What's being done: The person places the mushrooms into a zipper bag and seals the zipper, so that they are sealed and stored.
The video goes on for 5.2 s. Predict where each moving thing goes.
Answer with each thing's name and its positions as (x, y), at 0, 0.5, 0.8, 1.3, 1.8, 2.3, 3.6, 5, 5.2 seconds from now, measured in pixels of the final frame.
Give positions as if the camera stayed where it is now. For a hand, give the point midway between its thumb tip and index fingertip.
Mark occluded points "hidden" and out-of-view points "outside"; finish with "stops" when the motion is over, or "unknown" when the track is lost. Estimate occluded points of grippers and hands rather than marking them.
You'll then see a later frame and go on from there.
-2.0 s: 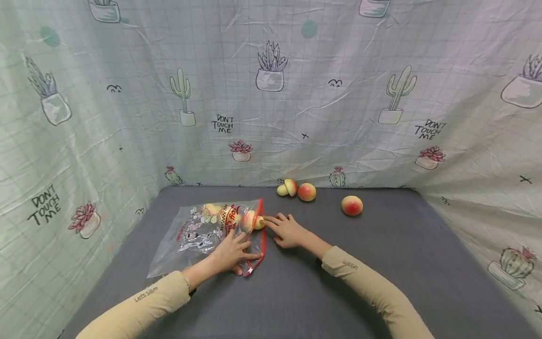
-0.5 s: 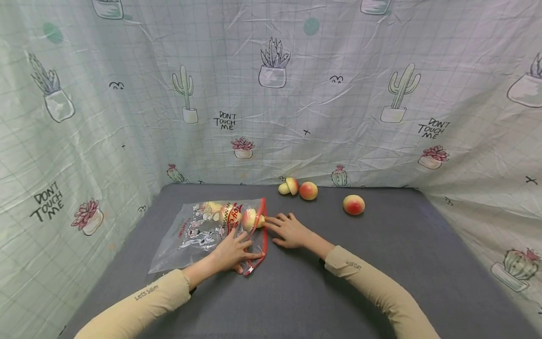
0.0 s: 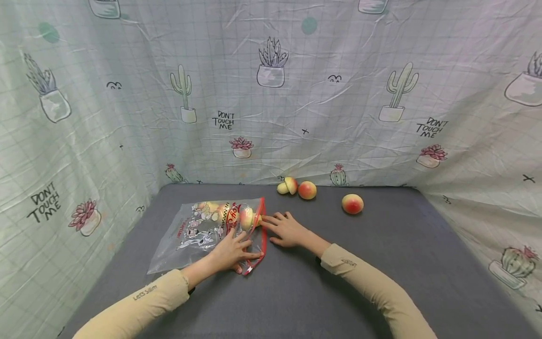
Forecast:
right hand: (262, 232) (259, 231) (258, 231) (258, 231) (258, 231) (265, 227) (350, 202) (347, 207) (349, 208)

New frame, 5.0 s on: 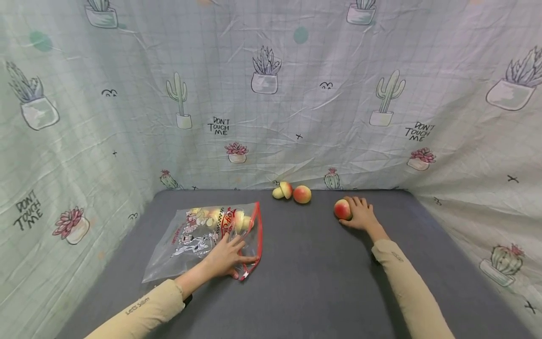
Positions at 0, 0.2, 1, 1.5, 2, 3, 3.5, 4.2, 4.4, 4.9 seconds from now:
red and yellow toy mushroom: (343, 209) (343, 209) (344, 211) (344, 212) (342, 216) (325, 223) (312, 224) (297, 226) (294, 227) (285, 228)
right hand: (341, 209) (343, 210) (347, 212) (346, 213) (344, 216) (326, 224) (313, 224) (298, 226) (295, 227) (286, 228)

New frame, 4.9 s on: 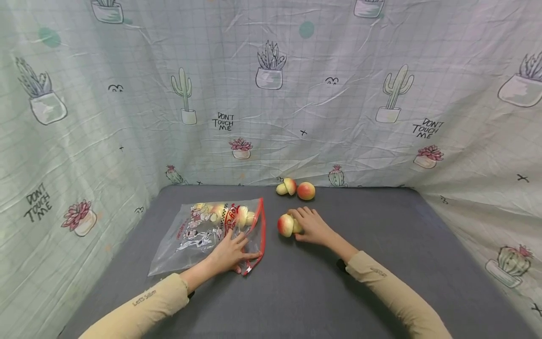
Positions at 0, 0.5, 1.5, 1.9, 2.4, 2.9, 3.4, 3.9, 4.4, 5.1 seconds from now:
red and yellow toy mushroom: (288, 225) (276, 225) (265, 226) (263, 226) (262, 226) (262, 227) (261, 227) (261, 226) (255, 224) (253, 224)
right hand: (290, 225) (277, 224) (268, 226) (264, 225) (264, 225) (270, 231) (271, 234) (269, 234) (263, 232) (265, 237)

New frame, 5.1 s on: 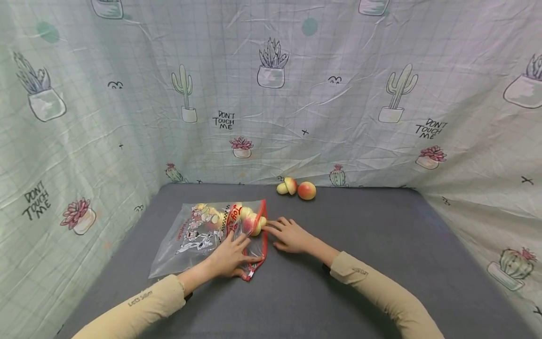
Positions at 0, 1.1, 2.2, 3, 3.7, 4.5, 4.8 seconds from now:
red and yellow toy mushroom: (253, 224) (250, 223) (246, 219) (242, 216) (245, 219) stops
left hand: (254, 270) (253, 270) (247, 261) (245, 253) (246, 257) (248, 260) (250, 260)
right hand: (265, 237) (261, 236) (257, 237) (252, 238) (257, 239) (281, 223) (293, 216)

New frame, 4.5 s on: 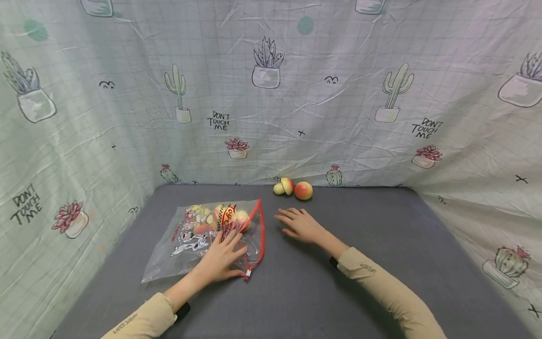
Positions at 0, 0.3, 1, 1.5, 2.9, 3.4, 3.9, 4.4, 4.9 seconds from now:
red and yellow toy mushroom: (303, 191) (303, 191) (303, 191) (302, 191) (302, 194) (304, 201) (305, 207) (300, 213) (297, 218)
right hand: (277, 224) (289, 217) (305, 202) (302, 191) (302, 195) (305, 200) (306, 207) (301, 213) (297, 218)

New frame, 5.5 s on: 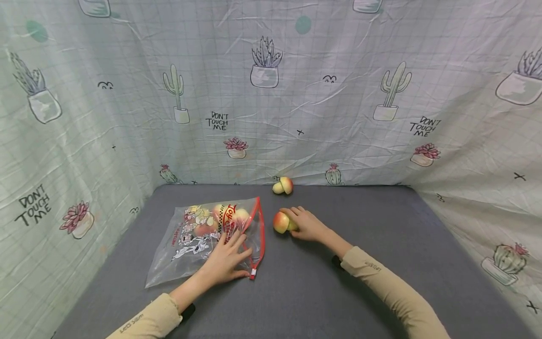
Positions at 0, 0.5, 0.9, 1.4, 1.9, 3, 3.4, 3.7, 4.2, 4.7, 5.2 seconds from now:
red and yellow toy mushroom: (284, 222) (270, 224) (265, 226) (263, 222) (259, 224) (251, 234) (248, 233) (245, 231) (241, 228) stops
right hand: (283, 222) (270, 224) (264, 226) (264, 220) (258, 225) (259, 239) (261, 242) (260, 242) stops

